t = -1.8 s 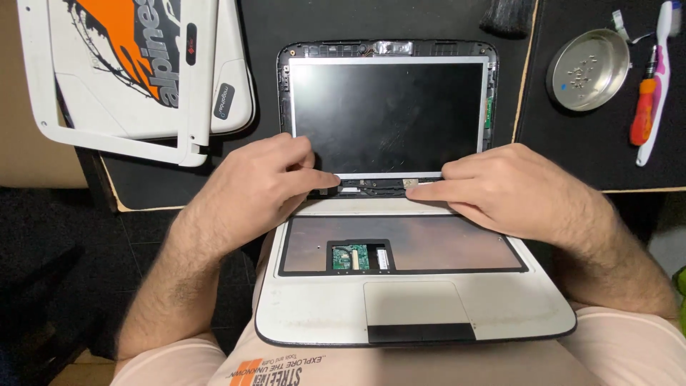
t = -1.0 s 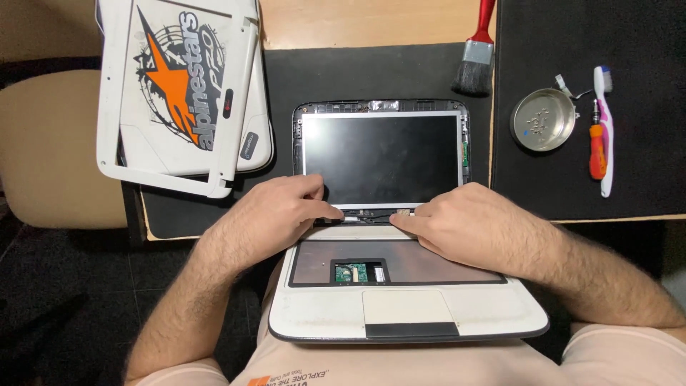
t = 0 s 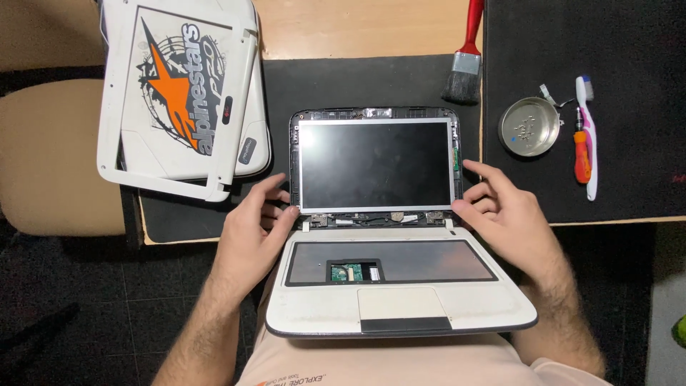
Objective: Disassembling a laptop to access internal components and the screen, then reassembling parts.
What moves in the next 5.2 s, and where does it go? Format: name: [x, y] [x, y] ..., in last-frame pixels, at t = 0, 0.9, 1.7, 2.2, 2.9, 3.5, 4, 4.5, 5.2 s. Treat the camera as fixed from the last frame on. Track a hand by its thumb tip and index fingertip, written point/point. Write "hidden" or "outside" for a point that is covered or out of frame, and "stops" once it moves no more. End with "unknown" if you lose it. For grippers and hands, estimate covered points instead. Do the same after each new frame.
orange-handled screwdriver: [581, 151] [581, 151] [582, 147] [582, 145] [599, 135] [569, 141] [597, 130] [579, 128] [506, 145]
white partly disassembled laptop: [381, 229] [378, 251] [379, 245] [381, 240] stops
left hand: [294, 213]/[285, 181] [298, 227]/[288, 193] [403, 210]/[421, 167] [434, 185]/[442, 152] [432, 181]/[442, 151] [430, 184]/[443, 151] [431, 207]/[445, 153] [433, 195]/[444, 152] [437, 158]/[440, 146]
right hand: [461, 206]/[466, 167] [453, 230]/[464, 180] [524, 119]/[529, 113] [580, 147]/[591, 145] [575, 139]/[584, 125] [532, 144]/[562, 132] [581, 118]/[577, 123] [561, 117]/[561, 121] [493, 138]/[493, 140]

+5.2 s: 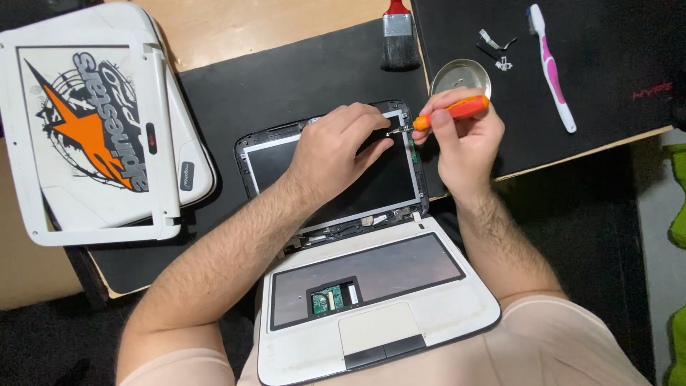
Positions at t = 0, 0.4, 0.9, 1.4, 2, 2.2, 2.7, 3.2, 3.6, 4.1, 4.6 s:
orange-handled screwdriver: [445, 114] [447, 112] [444, 116] [446, 114] [438, 110] [437, 108] [439, 110] [430, 95] [421, 101] [431, 107] [413, 112]
tiny silver screw: [388, 133] [389, 129] [389, 131] [408, 119] hidden hidden hidden hidden hidden hidden hidden
left hand: [386, 138]/[385, 125] [383, 131]/[381, 128] [385, 129]/[385, 129] [386, 149]/[389, 126] [391, 158]/[392, 126] [394, 160]/[394, 124] [399, 166]/[397, 119] stops
right hand: [436, 106]/[439, 107] [438, 105]/[439, 105] [432, 111]/[435, 109] [431, 108]/[461, 74] [425, 101]/[450, 72] [423, 99]/[447, 70] [425, 100]/[453, 69] [413, 99]/[432, 68] [406, 98]/[429, 86] [405, 104]/[434, 91] [419, 116]/[433, 100]

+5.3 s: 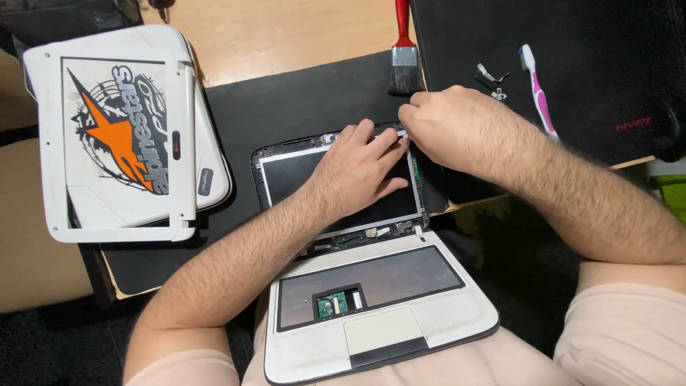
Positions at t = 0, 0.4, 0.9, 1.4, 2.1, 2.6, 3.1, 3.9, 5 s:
orange-handled screwdriver: hidden hidden [558, 97] [519, 113] [506, 109] [535, 110] [307, 161] [273, 199] [272, 194]
tiny silver screw: hidden hidden hidden hidden hidden [477, 118] [286, 210] [269, 247] hidden
left hand: [405, 184]/[399, 145] [404, 183]/[404, 138] [407, 188]/[407, 135] [359, 187]/[363, 167] [259, 243]/[255, 247] [264, 238]/[257, 254] [259, 243]/[261, 246] [260, 255]/[261, 259] [258, 256]/[267, 247]
right hand: [415, 131]/[423, 128] [428, 123]/[432, 123] [555, 84]/[547, 93] [502, 108]/[514, 103] [493, 105]/[510, 100] [519, 103]/[538, 97] [299, 183]/[296, 156] [277, 220]/[257, 181] [271, 216]/[252, 175]

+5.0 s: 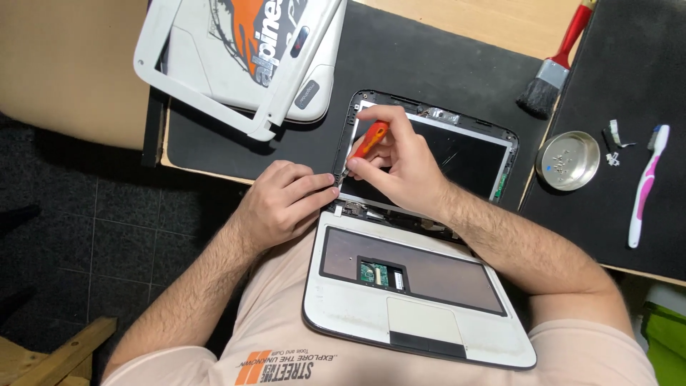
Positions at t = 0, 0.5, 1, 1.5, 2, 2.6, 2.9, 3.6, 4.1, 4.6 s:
orange-handled screwdriver: [368, 144] [364, 155] [349, 188] hidden hidden hidden hidden hidden [499, 225] [655, 205]
left hand: [326, 197]/[336, 193] [325, 202]/[332, 196] [323, 201]/[331, 198] [326, 200]/[326, 198] [329, 199]/[319, 199] [330, 197]/[320, 199] [331, 196]/[322, 197] [327, 198]/[321, 197] [339, 189]/[340, 197] [456, 196]/[456, 191]
right hand: [353, 164]/[360, 116] [354, 173]/[357, 129] [346, 192]/[335, 180] [348, 207]/[349, 195] [338, 208]/[330, 197] [340, 199]/[336, 190] [345, 203]/[342, 194] [343, 197]/[338, 191] [479, 223]/[489, 222] [664, 198]/[627, 194]

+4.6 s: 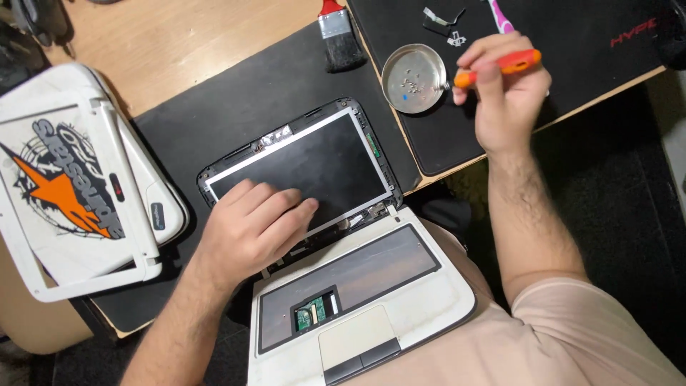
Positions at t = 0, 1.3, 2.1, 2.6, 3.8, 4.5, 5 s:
orange-handled screwdriver: [493, 69] [476, 60] [414, 120] [408, 124] [434, 145] [424, 148] [425, 163]
tiny silver screw: hidden hidden [358, 155] [356, 159] [391, 190] hidden hidden
left hand: [310, 209]/[307, 205] [348, 173]/[314, 186] [357, 162]/[362, 146] [354, 163]/[352, 159] [371, 200]/[375, 192] [369, 195]/[377, 193] [368, 194]/[381, 190]
right hand: [486, 63]/[472, 73] [452, 54]/[464, 53] [398, 121]/[411, 108] [389, 128]/[403, 113] [410, 152]/[425, 139] [400, 155]/[413, 146] [394, 173]/[403, 167]

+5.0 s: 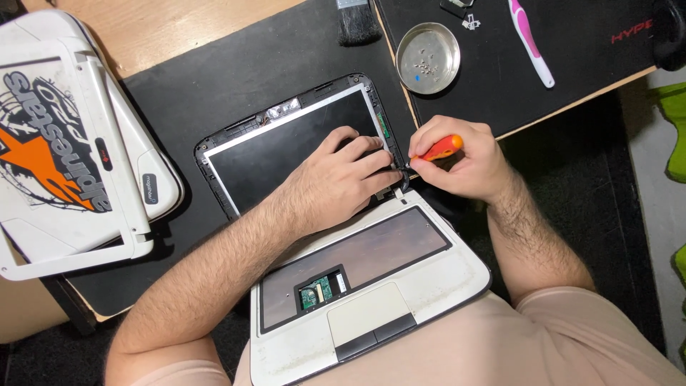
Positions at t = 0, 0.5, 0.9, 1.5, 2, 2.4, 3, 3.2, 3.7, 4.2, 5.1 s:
orange-handled screwdriver: [438, 149] [411, 173] hidden hidden hidden hidden [478, 122] [485, 74] [473, 74] [449, 58] [187, 98]
tiny silver screw: hidden hidden hidden hidden hidden hidden hidden hidden hidden [386, 85] [201, 151]
left hand: [376, 179]/[390, 175] [376, 178]/[389, 177] [372, 178]/[396, 178] [373, 176]/[396, 176] [373, 177]/[395, 176] [371, 178]/[389, 174] [372, 182]/[402, 171] [375, 182]/[402, 171] [255, 189]/[255, 178] [212, 213]/[212, 201] [201, 178]/[203, 177]
right hand: [406, 158]/[417, 152] [411, 176]/[413, 173] [403, 174]/[447, 183] [444, 165]/[439, 185] [432, 170]/[436, 185] [431, 176]/[428, 190] [451, 126]/[460, 120] [474, 57]/[474, 68] [463, 55]/[470, 64] [440, 35]/[446, 44] [185, 123]/[167, 84]

